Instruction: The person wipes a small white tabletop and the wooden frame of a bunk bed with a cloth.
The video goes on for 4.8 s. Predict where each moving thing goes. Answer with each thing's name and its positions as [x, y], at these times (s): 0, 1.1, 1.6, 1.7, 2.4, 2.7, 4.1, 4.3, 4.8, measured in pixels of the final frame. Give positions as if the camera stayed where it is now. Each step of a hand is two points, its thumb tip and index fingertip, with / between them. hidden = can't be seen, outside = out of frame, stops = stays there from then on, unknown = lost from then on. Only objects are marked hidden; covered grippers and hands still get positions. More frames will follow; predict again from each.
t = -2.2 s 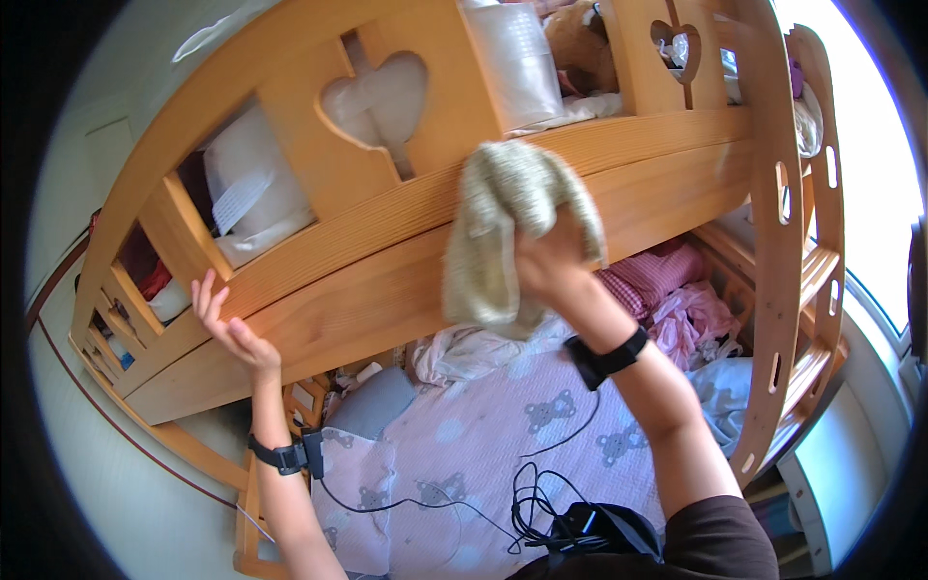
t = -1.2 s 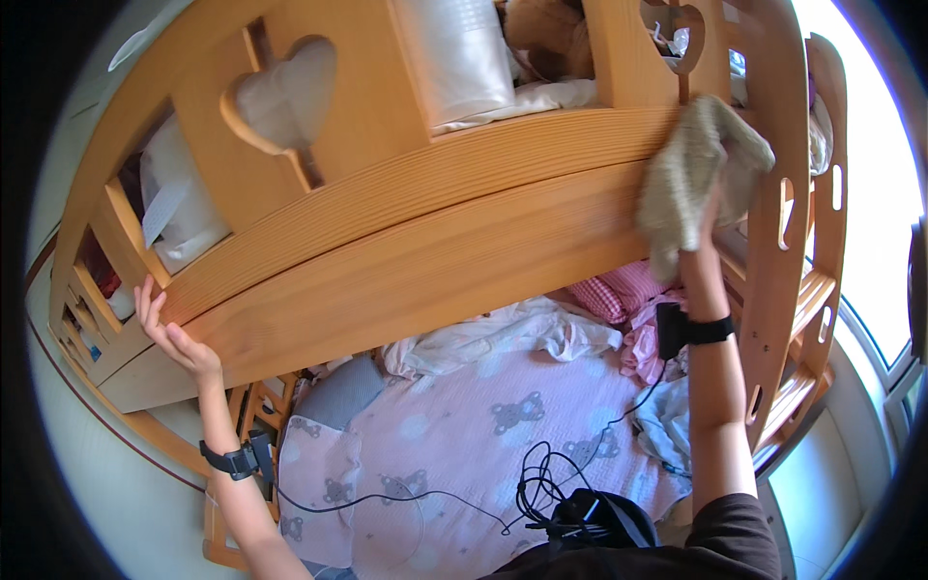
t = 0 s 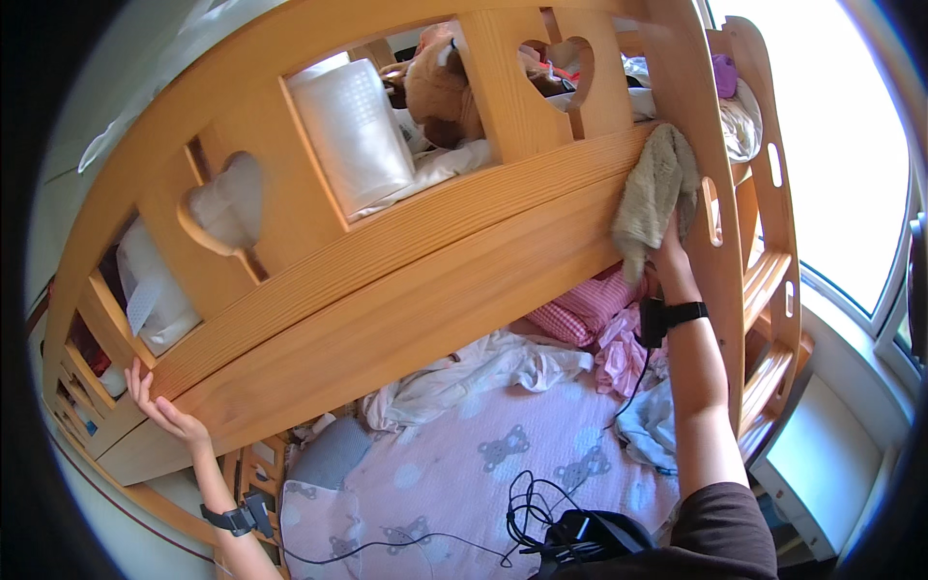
pale green cloth: [657, 188] [370, 304] [332, 424] [378, 457] [356, 529] [360, 509] [215, 140] [228, 133] [145, 183]
left hand: [153, 398]/[143, 372] [160, 402]/[153, 370] [167, 501]/[162, 466] [200, 556]/[195, 520] [289, 579]/outside [273, 562]/[276, 558] unknown
right hand: [643, 188]/[638, 171] [326, 297]/[334, 277] [288, 400]/[282, 375] [338, 456]/[331, 431] [398, 499]/[389, 482] [400, 479]/[392, 458] [170, 131]/[210, 68] [180, 127]/[224, 61] [147, 203]/[121, 161]

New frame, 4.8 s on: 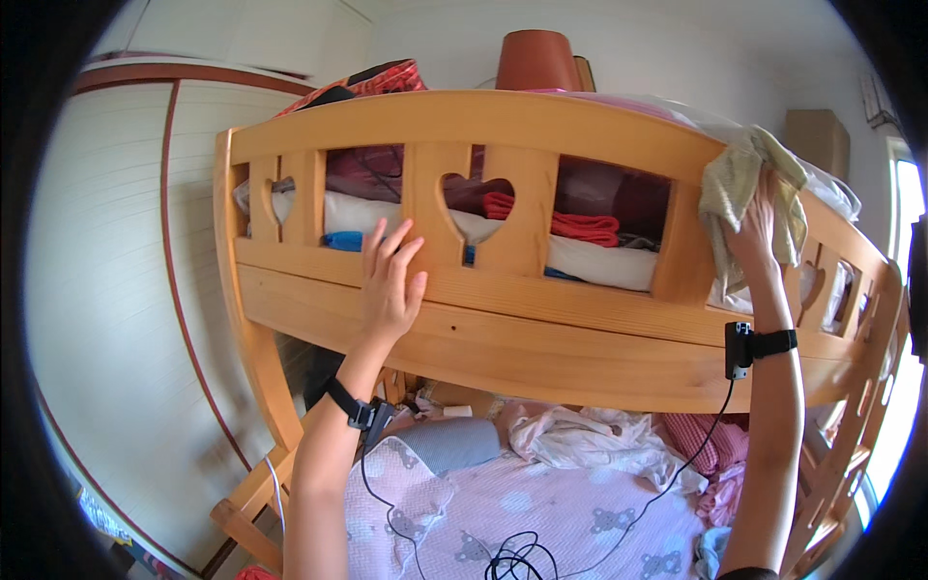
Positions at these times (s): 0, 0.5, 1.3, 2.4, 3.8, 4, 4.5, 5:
pale green cloth: [751, 196] [487, 137] [692, 183] [457, 144] [732, 193] [564, 146] [499, 153] [787, 224]
left hand: [422, 269]/[418, 239] [371, 250]/[368, 241] [359, 250]/[356, 234] [377, 250]/[374, 235] [378, 249]/[371, 233] [374, 249]/[371, 234] stops
right hand: [716, 192]/[735, 153] [440, 140]/[450, 115] [670, 180]/[683, 143] [414, 145]/[433, 121] [687, 190]/[713, 141] [526, 155]/[526, 119] [454, 145]/[475, 130] [758, 193]/[790, 178]

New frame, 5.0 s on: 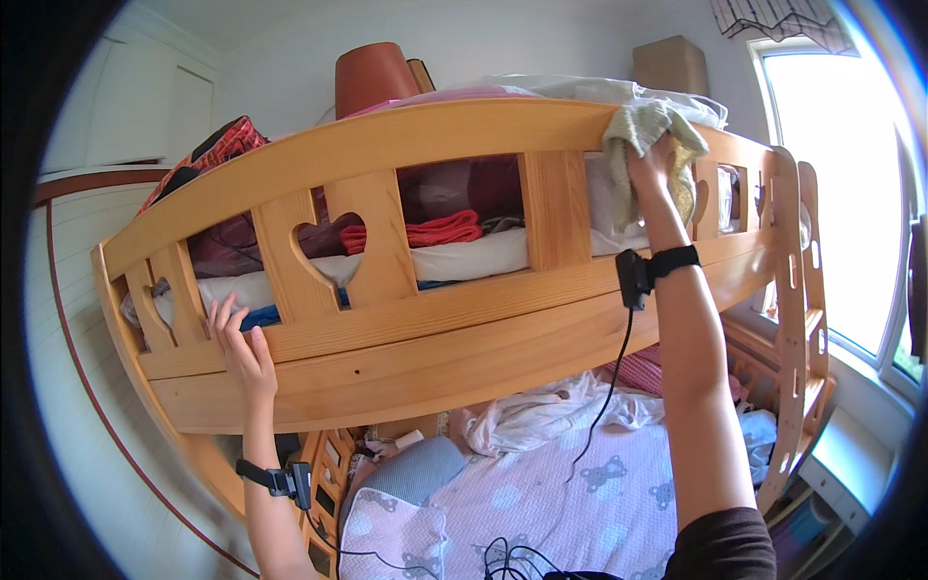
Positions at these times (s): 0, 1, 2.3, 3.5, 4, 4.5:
pale green cloth: [652, 152] [299, 190] [347, 169] [658, 159] [324, 180] [427, 165]
right hand: [614, 134]/[645, 109] [260, 212]/[277, 187] [313, 205]/[313, 161] [618, 137]/[647, 108] [291, 214]/[284, 178] [391, 170]/[399, 150]

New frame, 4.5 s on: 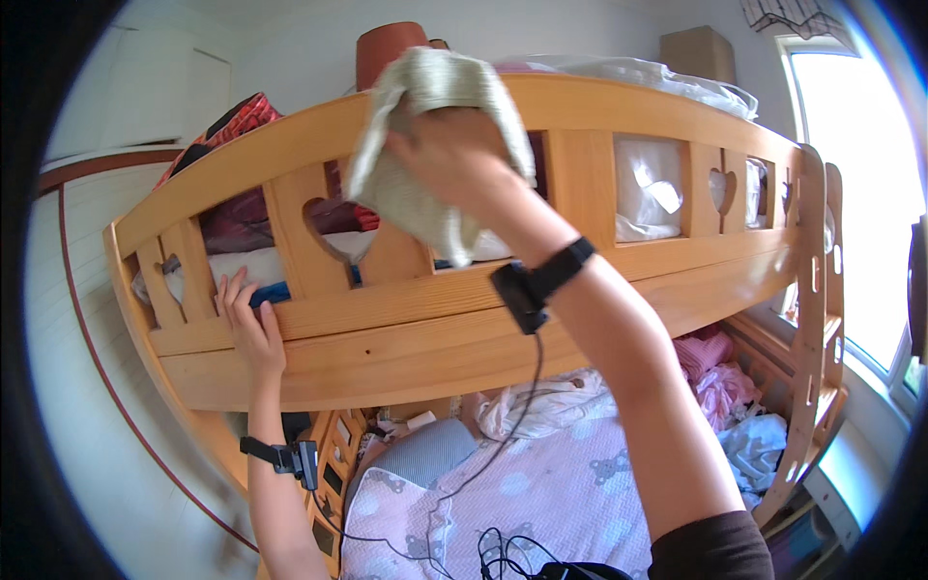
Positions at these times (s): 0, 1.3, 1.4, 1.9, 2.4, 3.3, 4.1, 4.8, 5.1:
pale green cloth: [442, 142] [585, 293] [579, 338] [573, 136] [581, 366] [579, 369] [578, 332] [387, 227] [388, 200]
right hand: [404, 147]/[413, 126] [548, 308]/[567, 259] [546, 345]/[565, 301] [544, 118]/[558, 83] [554, 366]/[564, 328] [557, 366]/[565, 331] [552, 335]/[564, 294] [345, 237]/[368, 206] [349, 205]/[367, 164]

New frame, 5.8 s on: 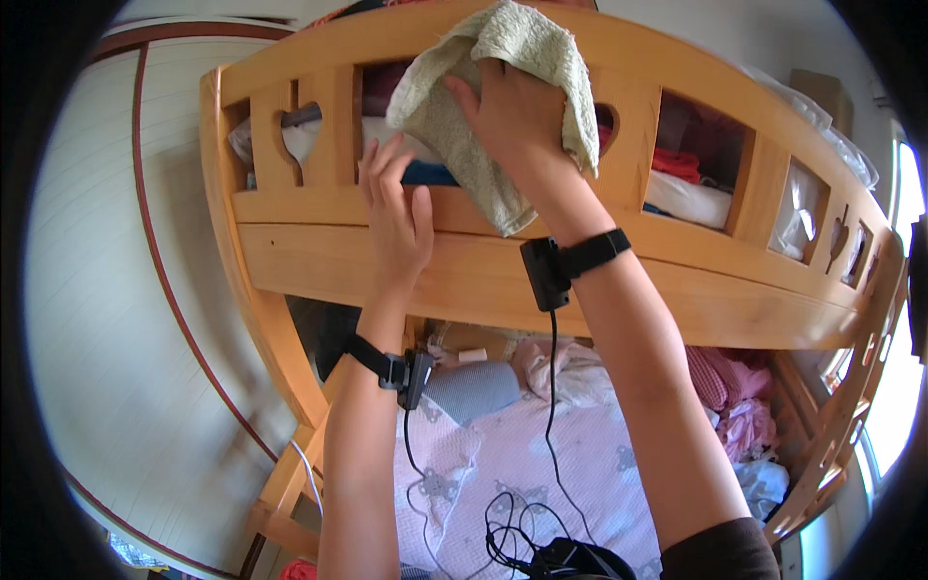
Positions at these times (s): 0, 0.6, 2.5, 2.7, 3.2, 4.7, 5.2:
pale green cloth: [496, 101] [466, 272] [481, 249] [516, 262] [780, 309] [660, 287] [798, 313]
left hand: [420, 184]/[411, 157] [382, 186]/[379, 152] [402, 189]/[391, 141] [389, 186]/[379, 142] [368, 190]/[355, 144] [376, 188]/[370, 147] [386, 195]/[373, 144]
right hand: [447, 95]/[483, 93] [437, 272]/[448, 221] [427, 245]/[432, 205] [486, 273]/[502, 211] [776, 294]/[786, 277] [632, 289]/[660, 245] [783, 300]/[806, 284]

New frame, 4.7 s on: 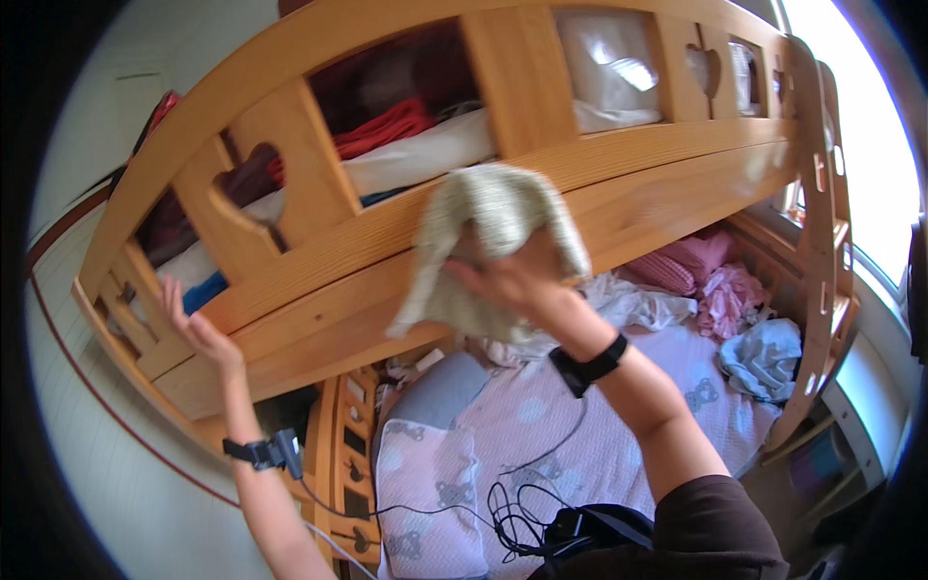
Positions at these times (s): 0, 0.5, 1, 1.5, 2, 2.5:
pale green cloth: [490, 244] [716, 174] [397, 271] [328, 318] [675, 185] [709, 227]
left hand: [194, 313]/[180, 280] [198, 317]/[177, 280] [210, 307]/[193, 268] [200, 318]/[181, 279] [198, 298]/[180, 270] [388, 513]/[322, 432]
right hand: [459, 262]/[465, 201] [690, 168]/[710, 138] [361, 286]/[359, 237] [299, 340]/[288, 290] [654, 179]/[667, 145] [671, 241]/[682, 204]

